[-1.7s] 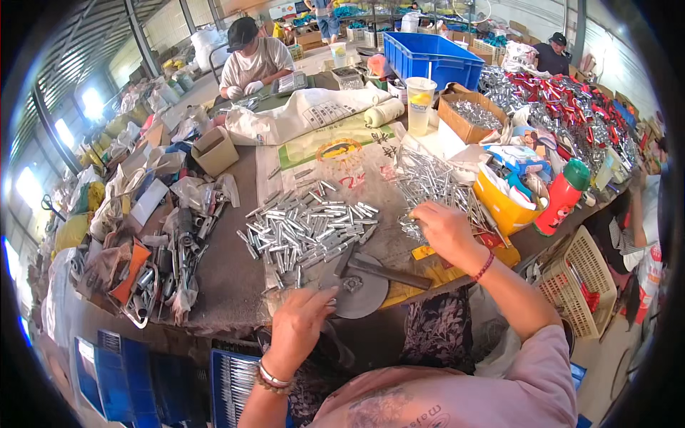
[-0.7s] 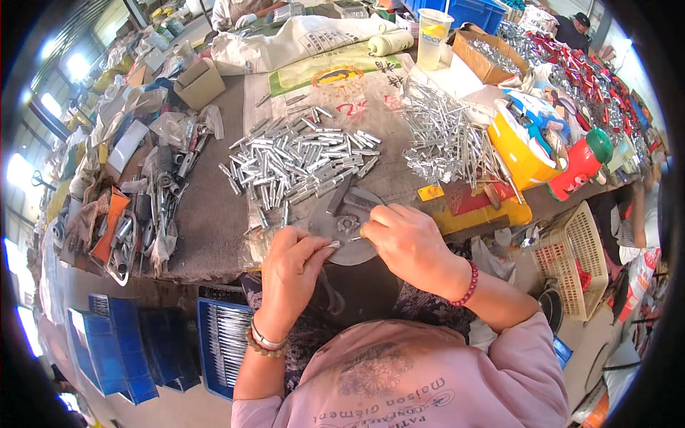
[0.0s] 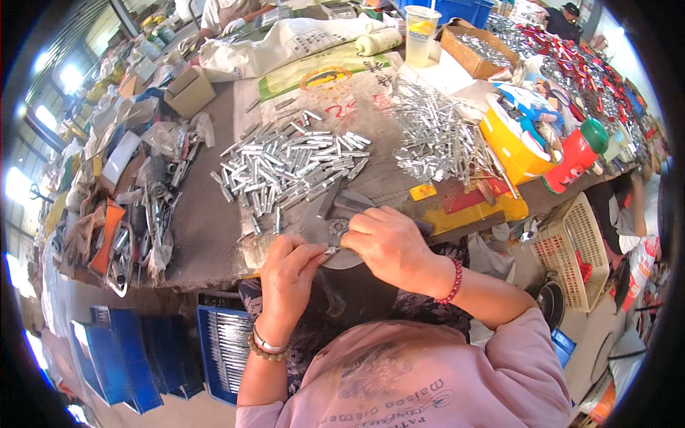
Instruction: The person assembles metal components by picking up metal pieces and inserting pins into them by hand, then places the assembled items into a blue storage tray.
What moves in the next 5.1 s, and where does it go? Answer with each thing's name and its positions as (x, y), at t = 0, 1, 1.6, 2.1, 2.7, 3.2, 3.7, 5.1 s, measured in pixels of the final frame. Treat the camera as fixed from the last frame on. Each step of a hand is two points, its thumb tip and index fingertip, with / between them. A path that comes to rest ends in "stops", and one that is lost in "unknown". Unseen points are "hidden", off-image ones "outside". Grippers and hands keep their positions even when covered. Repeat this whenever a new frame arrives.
small dark hammer: (359, 203) (359, 203) (359, 203) (359, 203) (366, 229) (358, 206) (371, 205) (371, 205)
silver metal cylinder: (327, 251) (327, 255) (330, 249) (330, 253) (330, 250) (330, 249) (328, 251) (227, 367)
thin metal rod: (340, 248) (350, 248) (353, 247) (355, 245) (354, 241) (360, 239) (351, 276) hidden
left hand: (320, 258)/(319, 247) (322, 263)/(318, 254) (323, 257)/(321, 249) (325, 261)/(322, 252) (323, 258)/(321, 247) (325, 257)/(323, 246) (312, 267)/(308, 248) (230, 363)/(222, 363)
right hand: (358, 247)/(352, 247) (394, 179)/(395, 175) (344, 246)/(344, 242) (380, 225)/(367, 208) (402, 260)/(382, 234) (389, 231)/(369, 211) (365, 294)/(365, 282) (352, 304)/(342, 296)

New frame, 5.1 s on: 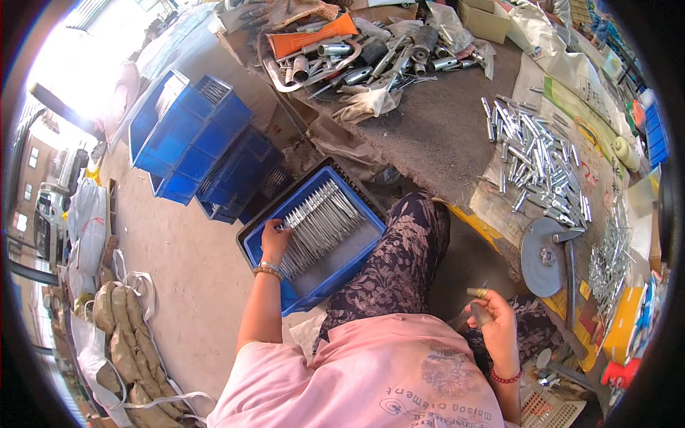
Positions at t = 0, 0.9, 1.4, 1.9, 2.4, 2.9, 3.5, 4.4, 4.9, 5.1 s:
silver metal cylinder: hidden hidden (522, 238) (523, 258) (521, 254) (516, 260) (517, 260) (514, 261) (521, 263) (521, 263)
left hand: (289, 228)/(280, 221) (481, 181)/(497, 181) (513, 238)/(523, 232) (517, 258)/(524, 250) (513, 254)/(520, 248) (508, 260)/(518, 252) (509, 260)/(516, 252) (506, 259)/(512, 252) (510, 262)/(519, 256) (510, 262)/(518, 255)
right hand: (472, 306)/(469, 293) (504, 325)/(509, 308) (601, 269)/(602, 268) (599, 276)/(604, 272) (541, 294)/(546, 294) (538, 291)/(544, 287) (536, 282)/(538, 280) (576, 268)/(581, 266) (532, 271)/(541, 266) (529, 271)/(539, 265)

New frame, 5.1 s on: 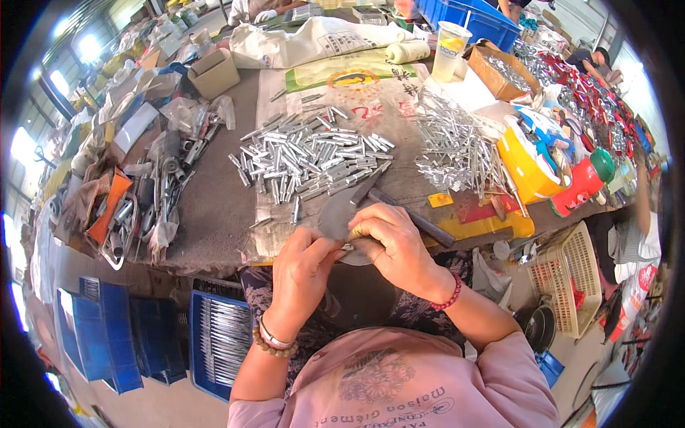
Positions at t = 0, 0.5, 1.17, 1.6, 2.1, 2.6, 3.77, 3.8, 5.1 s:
small dark hammer: (392, 203) (392, 203) (373, 235) (367, 238) (366, 234) (377, 219) (383, 213) stops
silver metal cylinder: (346, 247) (346, 247) (345, 248) (342, 248) (343, 246) (343, 247) (345, 246) (344, 247) (255, 281)
thin metal rod: hidden hidden hidden (380, 229) (380, 228) (366, 238) (376, 241) (375, 240) (282, 311)
left hand: (337, 254)/(334, 246) (337, 253)/(336, 244) (337, 253)/(336, 241) (337, 253)/(335, 243) (335, 254)/(333, 244) (334, 254)/(333, 245) (333, 252)/(336, 239) (333, 252)/(336, 239) (261, 294)/(247, 279)
right hand: (358, 245)/(358, 236) (361, 247)/(355, 235) (408, 257)/(387, 235) (404, 265)/(377, 244) (403, 262)/(376, 239) (411, 244)/(389, 219) (390, 271)/(393, 262) (389, 276)/(393, 266) (388, 255)/(384, 242)

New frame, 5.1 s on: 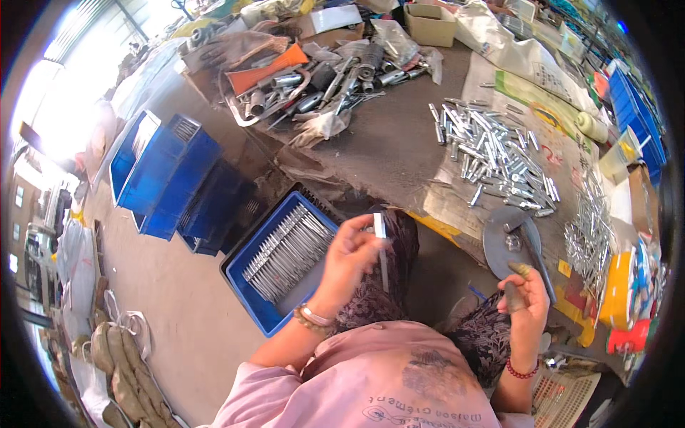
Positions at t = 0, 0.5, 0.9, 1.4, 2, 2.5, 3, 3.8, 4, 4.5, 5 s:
silver metal cylinder: (380, 226) (260, 260) (262, 257) hidden hidden hidden hidden hidden hidden hidden hidden
silver metal cylinder: hidden hidden hidden hidden (453, 174) (474, 236) (481, 244) stops
thin metal rod: hidden hidden hidden hidden hidden hidden (538, 258) (501, 257) stops
left hand: (379, 240)/(371, 218) (267, 259)/(260, 253) (268, 256)/(262, 251) (367, 180)/(367, 171) (453, 186)/(453, 162) (474, 242)/(477, 231) (475, 246)/(479, 237) (476, 246)/(484, 237) (478, 244)/(485, 236) (471, 250)/(480, 243) (473, 245)/(477, 239)
right hand: (509, 282)/(510, 268) (519, 277)/(518, 263) (521, 277)/(521, 265) (501, 285)/(500, 269) (590, 280)/(595, 268) (579, 276)/(578, 272) (543, 267)/(549, 261) (513, 275)/(515, 268) (514, 269)/(517, 263) (509, 268)/(510, 261) (562, 240)/(563, 232)

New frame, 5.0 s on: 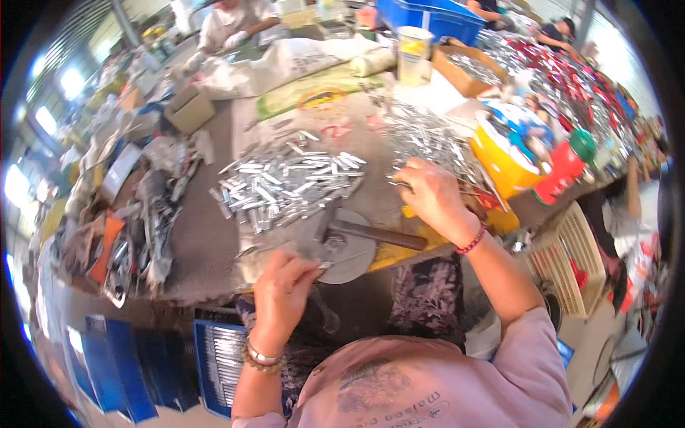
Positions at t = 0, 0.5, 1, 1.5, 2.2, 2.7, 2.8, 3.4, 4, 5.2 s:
small dark hammer: (366, 232) (366, 232) (366, 232) (366, 232) (366, 232) (349, 252) (351, 257) (374, 224) stops
silver metal cylinder: (323, 265) (343, 257) (337, 261) (332, 266) (332, 266) (332, 266) (332, 265) (346, 257) (353, 259) (225, 347)
thin metal rod: (345, 259) (363, 254) hidden hidden hidden (353, 262) (353, 261) (368, 254) (378, 276) hidden
left hand: (317, 272)/(314, 266) (335, 262)/(327, 264) (339, 262)/(332, 262) (323, 272)/(319, 267) (322, 271)/(320, 265) (321, 274)/(317, 265) (322, 273)/(319, 264) (337, 265)/(332, 264) (336, 268)/(332, 250) (234, 353)/(222, 347)
right hand: (405, 188)/(400, 182) (420, 173)/(415, 169) (394, 217)/(394, 209) (351, 259)/(347, 251) (355, 257)/(346, 246) (393, 269)/(367, 250) (395, 275)/(365, 260) (413, 232)/(393, 218) (390, 282)/(383, 279) (338, 327)/(327, 310)

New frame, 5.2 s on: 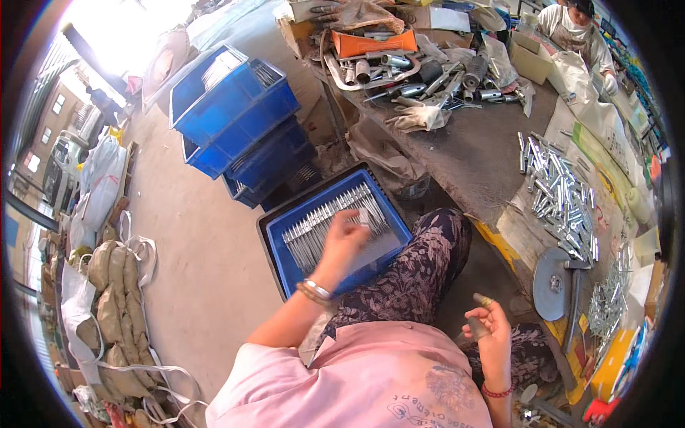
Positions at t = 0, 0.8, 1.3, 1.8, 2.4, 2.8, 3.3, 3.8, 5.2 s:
silver metal cylinder: hidden hidden hidden (504, 154) (531, 261) (526, 277) (529, 282) stops
thin metal rod: hidden hidden hidden hidden (563, 311) (540, 293) (540, 292) (542, 293) (542, 298)
left hand: (367, 230)/(359, 213) (309, 200)/(303, 196) (520, 191)/(528, 175) (502, 169)/(506, 144) (528, 266)/(535, 255) (520, 278)/(526, 271) (523, 279)/(530, 274) stops
right hand: (470, 317)/(475, 298) (471, 322)/(474, 304) (478, 331)/(482, 313) (556, 345)/(565, 339) (561, 326)/(568, 324) (541, 311)/(545, 312) (542, 310)/(545, 307) (544, 309)/(545, 306) (589, 301)/(591, 298)

